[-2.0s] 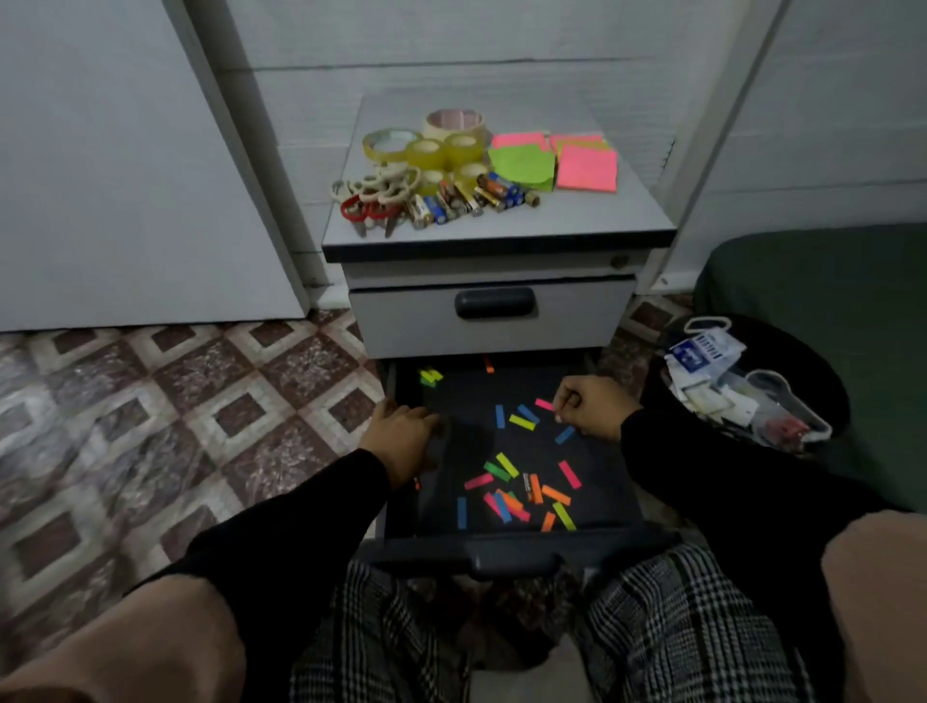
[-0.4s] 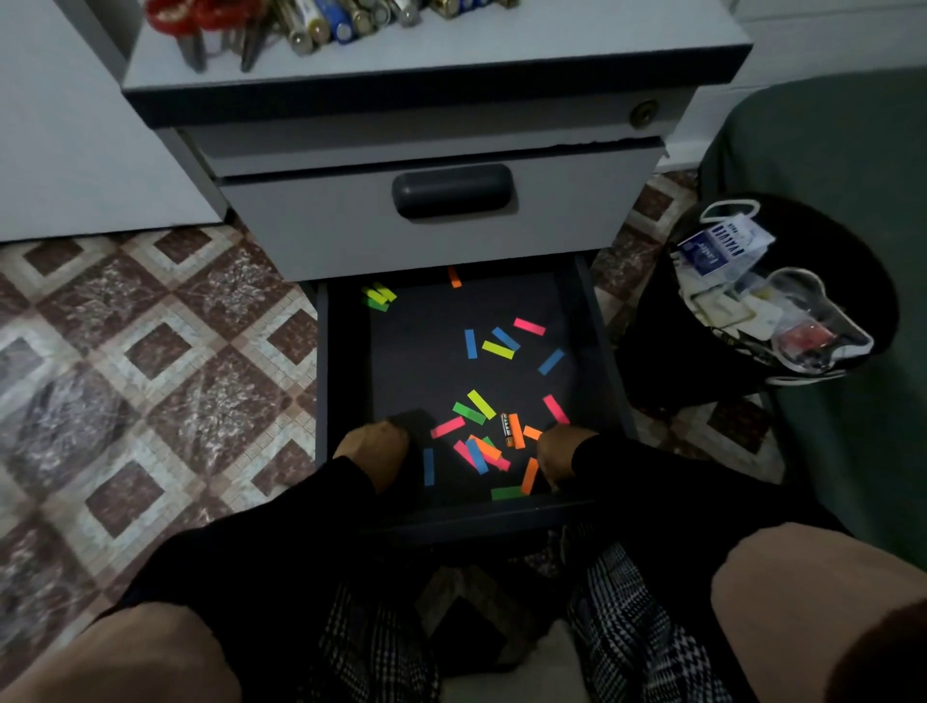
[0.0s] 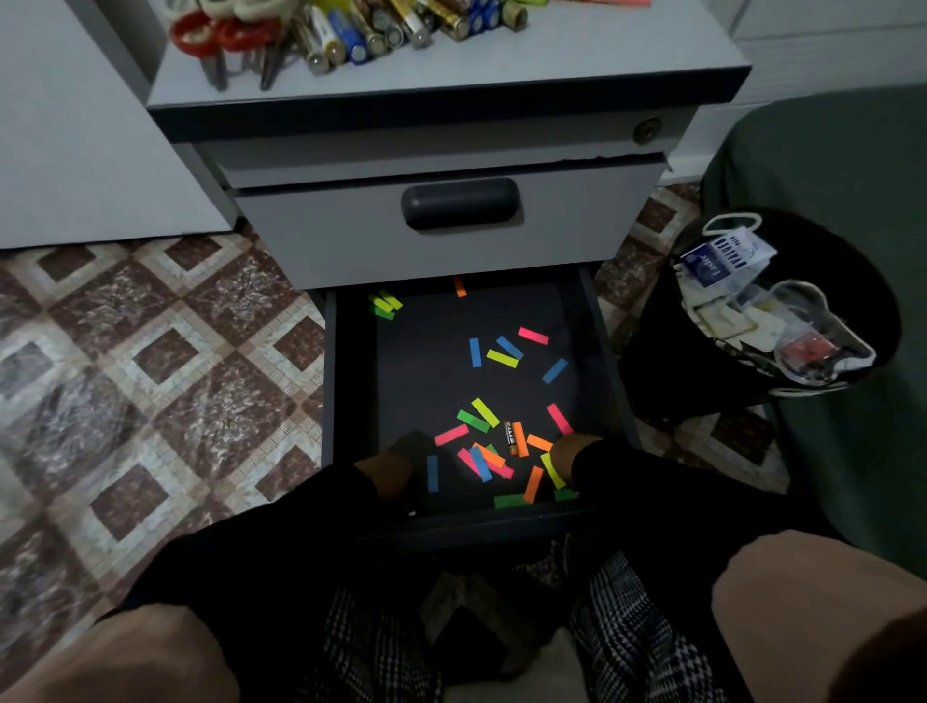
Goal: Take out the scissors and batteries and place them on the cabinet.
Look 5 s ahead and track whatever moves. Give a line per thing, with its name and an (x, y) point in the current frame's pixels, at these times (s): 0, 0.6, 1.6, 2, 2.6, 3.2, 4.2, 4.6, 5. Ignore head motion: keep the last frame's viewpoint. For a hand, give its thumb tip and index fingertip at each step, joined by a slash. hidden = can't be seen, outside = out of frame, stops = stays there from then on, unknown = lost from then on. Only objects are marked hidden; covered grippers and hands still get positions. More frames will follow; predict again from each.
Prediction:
black and orange battery: (510, 438) (510, 438) (502, 423) (503, 350) (454, 22) outside outside hidden hidden
small metallic battery: hidden hidden (427, 412) (423, 351) (332, 145) (309, 78) outside hidden hidden

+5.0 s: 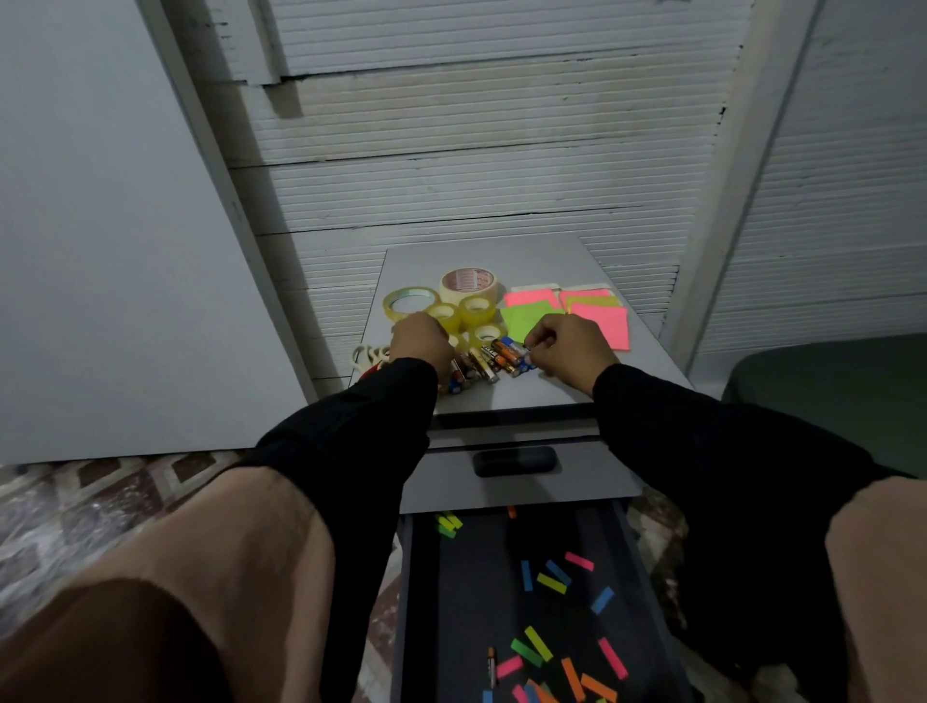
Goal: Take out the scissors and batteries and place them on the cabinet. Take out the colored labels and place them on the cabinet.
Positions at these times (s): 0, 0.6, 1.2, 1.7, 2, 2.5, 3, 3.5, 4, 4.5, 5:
slim dark battery: (491, 667) (491, 667) (491, 667) (491, 673) (496, 665) (501, 573) (505, 440) (493, 352) (488, 346) (487, 357) hidden
left hand: (445, 351)/(448, 353) (421, 452)/(422, 447) (430, 562)/(414, 551) (444, 574)/(417, 557) (444, 574)/(418, 557) (450, 545)/(425, 525) (455, 426)/(431, 416) (443, 385)/(433, 382) (444, 387)/(437, 383) (450, 410)/(446, 427) (483, 566)/(478, 546)
right hand: (533, 354)/(530, 347) (494, 463)/(484, 463) (492, 635)/(481, 640) (497, 655)/(481, 654) (502, 645)/(485, 639) (511, 573)/(505, 568) (523, 440)/(517, 438) (507, 342)/(504, 349) (500, 329)/(498, 337) (503, 355)/(506, 364) (551, 521)/(558, 532)

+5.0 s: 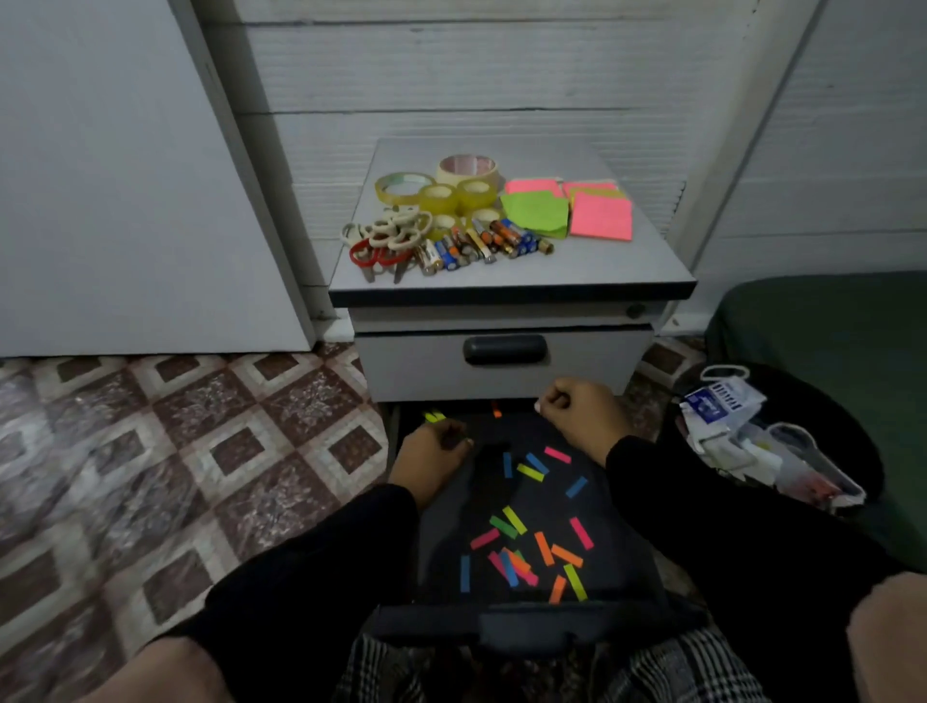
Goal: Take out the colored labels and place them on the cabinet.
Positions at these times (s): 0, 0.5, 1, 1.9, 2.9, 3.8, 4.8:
left hand: (470, 440)/(465, 425) (464, 471)/(449, 435) (463, 451)/(445, 418) (454, 577)/(452, 563) (451, 518)/(446, 508) (487, 562)/(483, 489) (481, 525)/(491, 502)
right hand: (538, 401)/(544, 412) (499, 457)/(503, 421) (483, 450)/(490, 414) (574, 534)/(570, 490) (538, 593)/(556, 572) (539, 540)/(541, 486) (520, 559)/(496, 516)

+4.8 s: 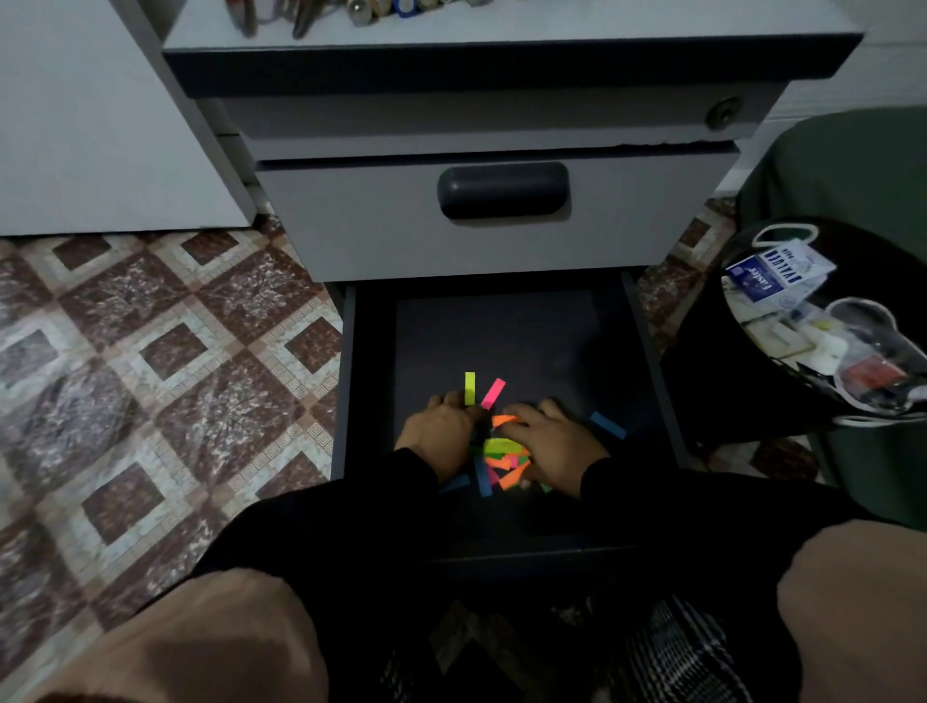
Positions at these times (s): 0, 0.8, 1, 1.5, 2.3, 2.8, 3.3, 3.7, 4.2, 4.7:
bunch of orange, green and yellow labels: (505, 451) (520, 448) (524, 445) (547, 408) (651, 176) outside outside outside stops
bunch of pink, blue and green labels: (482, 461) (490, 462) (497, 459) (483, 467) (525, 215) (459, 54) (432, 62) (514, 5) outside outside
left hand: (470, 436)/(482, 407) (493, 470)/(504, 413) (483, 453)/(499, 420) (486, 461)/(476, 423) (521, 247)/(502, 234) (469, 109)/(446, 85) (441, 114)/(423, 95) (511, 63)/(495, 30) outside outside
right hand: (519, 472)/(489, 423) (526, 451)/(522, 435) (530, 447)/(526, 440) (558, 425)/(564, 411) (655, 196)/(705, 156) outside outside outside (772, 251)/(784, 231) (730, 305)/(738, 289)

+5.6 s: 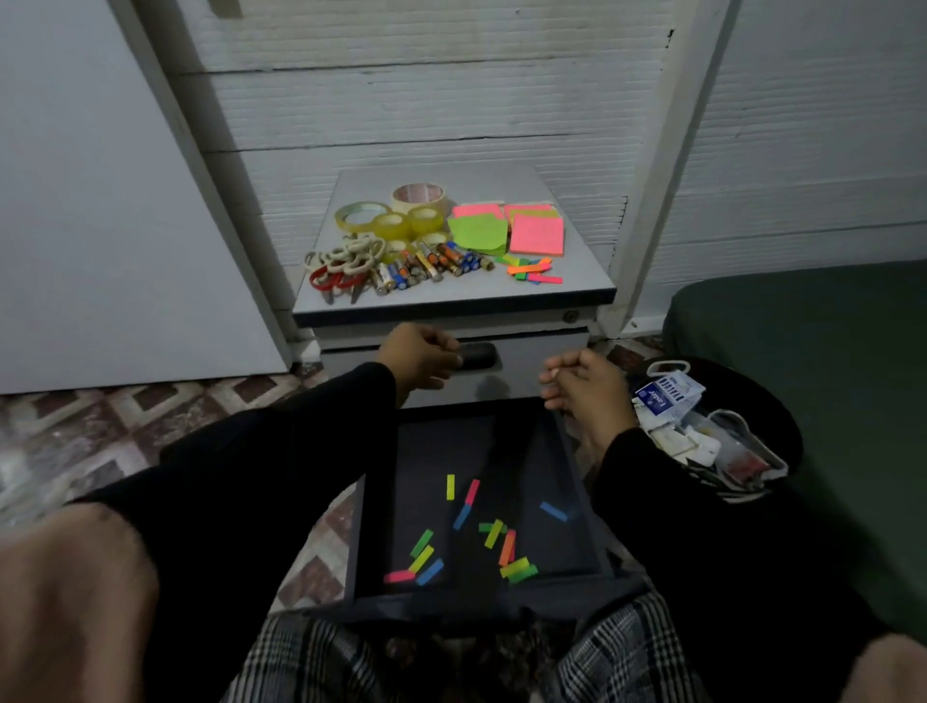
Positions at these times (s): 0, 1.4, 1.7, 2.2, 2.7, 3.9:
bunch of yellow, green and mixed labels: (508, 551) (503, 548) (480, 533) (473, 523) (475, 536) (493, 513)
bunch of green, blue and pink labels: (417, 562) (429, 548) (444, 533) (448, 528) (451, 526) (437, 526)
left hand: (457, 362)/(457, 354) (414, 544)/(417, 536) (433, 533)/(434, 518) (444, 536)/(437, 501) (447, 511)/(452, 475) (438, 499)/(439, 487)
right hand: (559, 373)/(550, 371) (523, 568)/(521, 517) (501, 549)/(500, 519) (467, 529)/(464, 489) (487, 558)/(462, 514) (506, 511)/(503, 510)

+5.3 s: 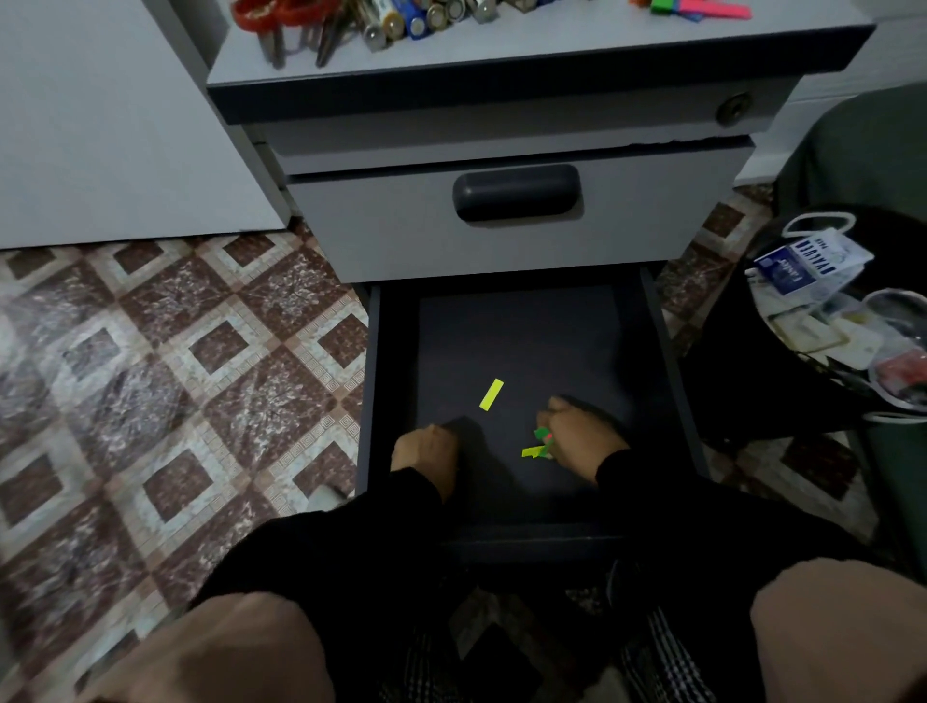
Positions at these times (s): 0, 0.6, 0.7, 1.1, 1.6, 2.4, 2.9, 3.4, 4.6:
bunch of yellow, green and mixed labels: (539, 445) (503, 409) (508, 411) (558, 419) (561, 388) (564, 386) (650, 334) (741, 89) outside
bunch of green, blue and pink labels: hidden (458, 459) (459, 455) (460, 454) (470, 434) (469, 452) (469, 360) (469, 120) outside
left hand: (441, 451)/(438, 445) (437, 452)/(431, 440) (439, 452)/(435, 439) (452, 452)/(451, 437) (465, 433)/(453, 418) (453, 430)/(447, 432) (473, 367)/(466, 357) (474, 144)/(475, 134) outside
right hand: (548, 436)/(540, 427) (517, 396)/(500, 389) (525, 400)/(515, 395) (569, 429)/(560, 416) (556, 408)/(561, 392) (556, 406)/(571, 391) (637, 367)/(654, 346) (737, 119)/(744, 66) outside

